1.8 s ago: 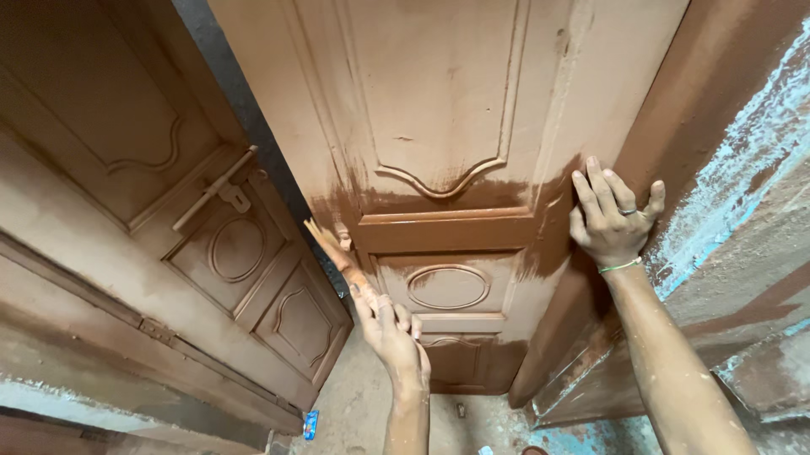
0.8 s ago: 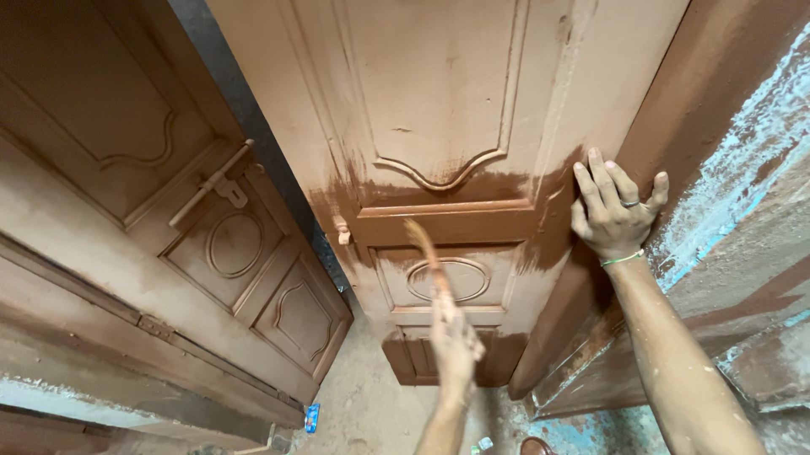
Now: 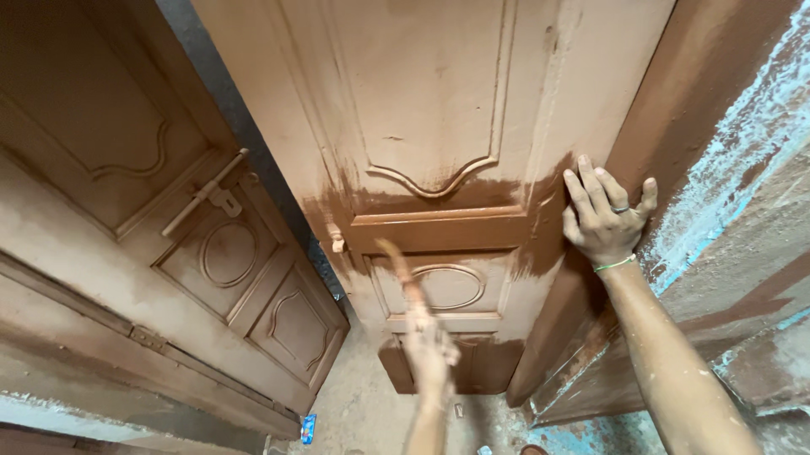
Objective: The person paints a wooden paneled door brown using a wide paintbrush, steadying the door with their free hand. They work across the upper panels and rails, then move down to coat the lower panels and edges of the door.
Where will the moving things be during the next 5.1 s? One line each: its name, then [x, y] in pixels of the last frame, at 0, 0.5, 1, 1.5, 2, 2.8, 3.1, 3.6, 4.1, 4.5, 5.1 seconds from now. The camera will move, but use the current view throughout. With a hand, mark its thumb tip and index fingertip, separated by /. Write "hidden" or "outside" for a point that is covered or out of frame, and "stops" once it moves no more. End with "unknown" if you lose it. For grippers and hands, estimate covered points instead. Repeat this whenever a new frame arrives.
wide paintbrush: [408, 281] [387, 280] [515, 285] [355, 291] [421, 268] [415, 265] [366, 280] [440, 269] [481, 264] [376, 281] [499, 262]
left hand: [431, 318]/[424, 304] [408, 321]/[386, 301] [497, 338]/[500, 313] [389, 323]/[363, 307] [436, 313]/[422, 290] [429, 311]/[414, 291] [397, 311]/[373, 293] [443, 307]/[448, 280] [482, 301]/[487, 294] [395, 297]/[399, 282] [476, 302]/[475, 282]

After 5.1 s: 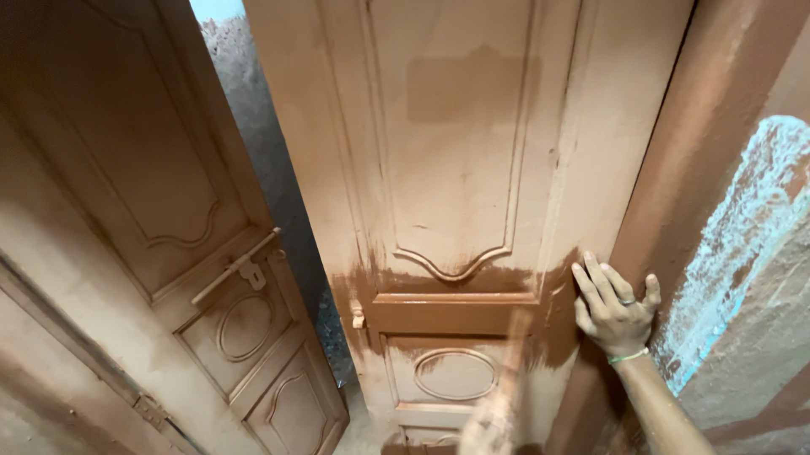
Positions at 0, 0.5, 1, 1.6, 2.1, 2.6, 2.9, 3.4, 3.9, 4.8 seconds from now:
wide paintbrush: [513, 354] [442, 353] [375, 362] [495, 362] [400, 354] [523, 378] [376, 383] [540, 382] [390, 370] [439, 348]
left hand: [489, 397]/[487, 375] [458, 405]/[444, 384] [404, 407]/[380, 386] [491, 419]/[479, 389] [429, 398]/[407, 379] [512, 416]/[504, 391] [403, 420]/[374, 402] [534, 445]/[526, 402] [422, 416]/[397, 397] [453, 407]/[437, 383]

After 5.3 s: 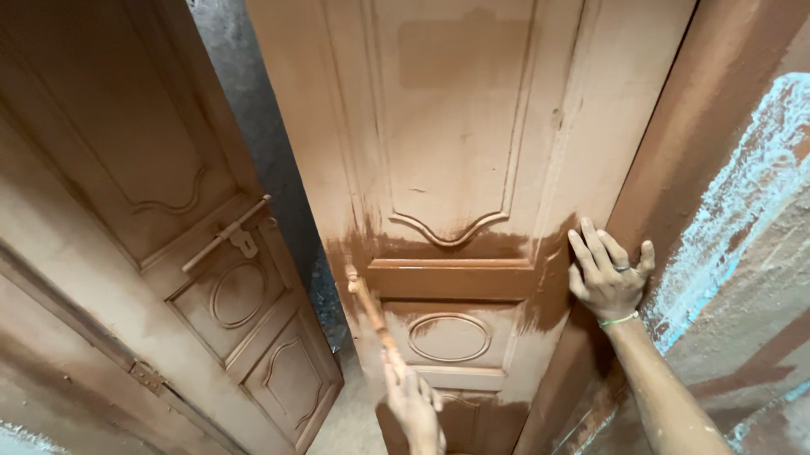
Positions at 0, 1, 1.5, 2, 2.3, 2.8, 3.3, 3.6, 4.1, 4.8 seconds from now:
wide paintbrush: [377, 321] [340, 339] [502, 352] [362, 346] [512, 360] [355, 347] [439, 349] [348, 348] [463, 342] [427, 323]
left hand: [412, 372]/[391, 349] [379, 377]/[351, 360] [494, 402]/[488, 376] [389, 382]/[381, 369] [496, 406]/[492, 379] [382, 384]/[370, 368] [443, 396]/[436, 376] [381, 388]/[361, 372] [467, 389]/[458, 366] [447, 374]/[432, 349]
right hand: [577, 259]/[574, 232] [564, 279]/[559, 253] stops

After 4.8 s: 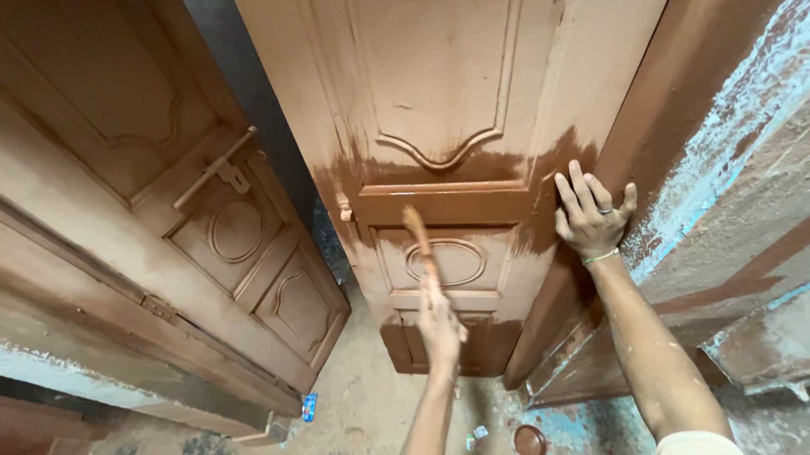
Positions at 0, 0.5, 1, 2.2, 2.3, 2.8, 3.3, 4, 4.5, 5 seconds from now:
wide paintbrush: [425, 250] [379, 255] [529, 255] [375, 246] [418, 238] [420, 243] [497, 244] [453, 236] [400, 245] [452, 238]
left hand: [445, 297]/[431, 275] [406, 296]/[385, 275] [507, 302]/[503, 275] [412, 287]/[386, 271] [442, 283]/[419, 263] [437, 289]/[418, 266] [486, 301]/[481, 271] [467, 295]/[449, 268] [419, 294]/[396, 271] [457, 288]/[448, 269]
right hand: [563, 202]/[560, 176] [565, 203]/[561, 177] [567, 204]/[564, 177] [565, 203]/[562, 175] [565, 202]/[562, 174] [565, 203]/[560, 176] [566, 203]/[561, 176] [567, 204]/[563, 178] [561, 208]/[557, 181] [528, 235]/[531, 208]

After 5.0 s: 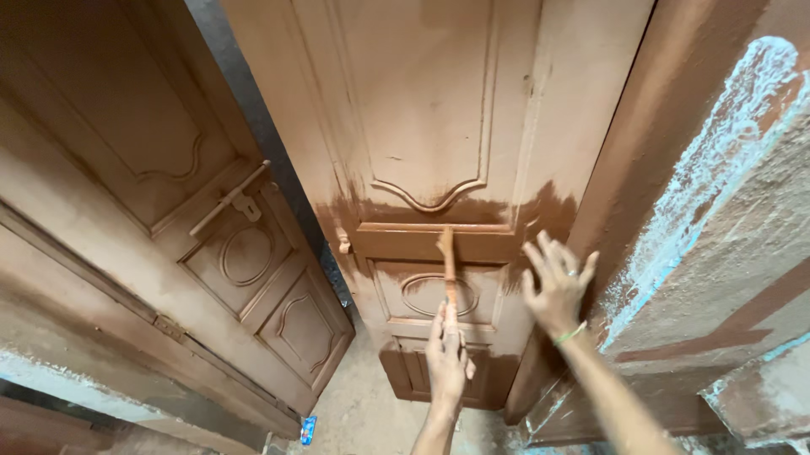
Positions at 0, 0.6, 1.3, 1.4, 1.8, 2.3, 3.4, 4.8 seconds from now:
wide paintbrush: [449, 272] [507, 278] [553, 245] [558, 222] [520, 310] [545, 244] [536, 264] [541, 250]
left hand: [451, 322]/[445, 302] [490, 333]/[498, 322] [501, 283]/[486, 237] [505, 285]/[487, 238] [494, 281]/[482, 237] [477, 280]/[481, 237] [489, 272]/[479, 230] [498, 270]/[484, 241]
right hand: [525, 272]/[527, 246] [496, 327]/[492, 310] [563, 295]/[567, 264] [565, 273]/[572, 243] [526, 341]/[533, 324] [554, 287]/[563, 259] [537, 301]/[537, 288] [547, 293]/[542, 277]

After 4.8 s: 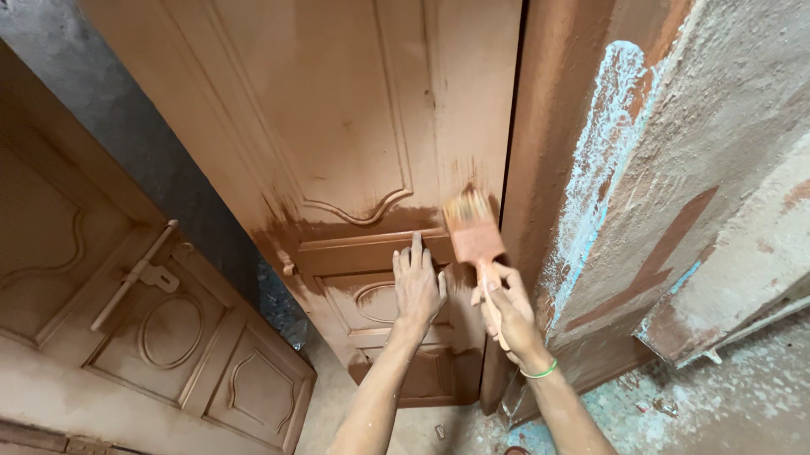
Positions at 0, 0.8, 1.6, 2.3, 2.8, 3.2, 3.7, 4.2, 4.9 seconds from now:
wide paintbrush: [478, 246] [481, 276] [550, 362] [595, 425] outside outside outside outside outside
small round can of brown paint: [516, 452] [516, 452] [516, 452] [516, 452] [516, 452] [516, 452] [516, 452] outside outside
left hand: [444, 274]/[425, 250] [442, 282]/[423, 255] [506, 376]/[486, 328] [550, 427]/[530, 378] [521, 448]/[509, 407] outside/[494, 424] outside/[493, 432] outside/[502, 451] outside/[537, 449]
right hand: [494, 284]/[486, 270] [493, 303]/[488, 293] [551, 427]/[558, 385] outside/[608, 452] outside outside outside/[507, 454] outside outside

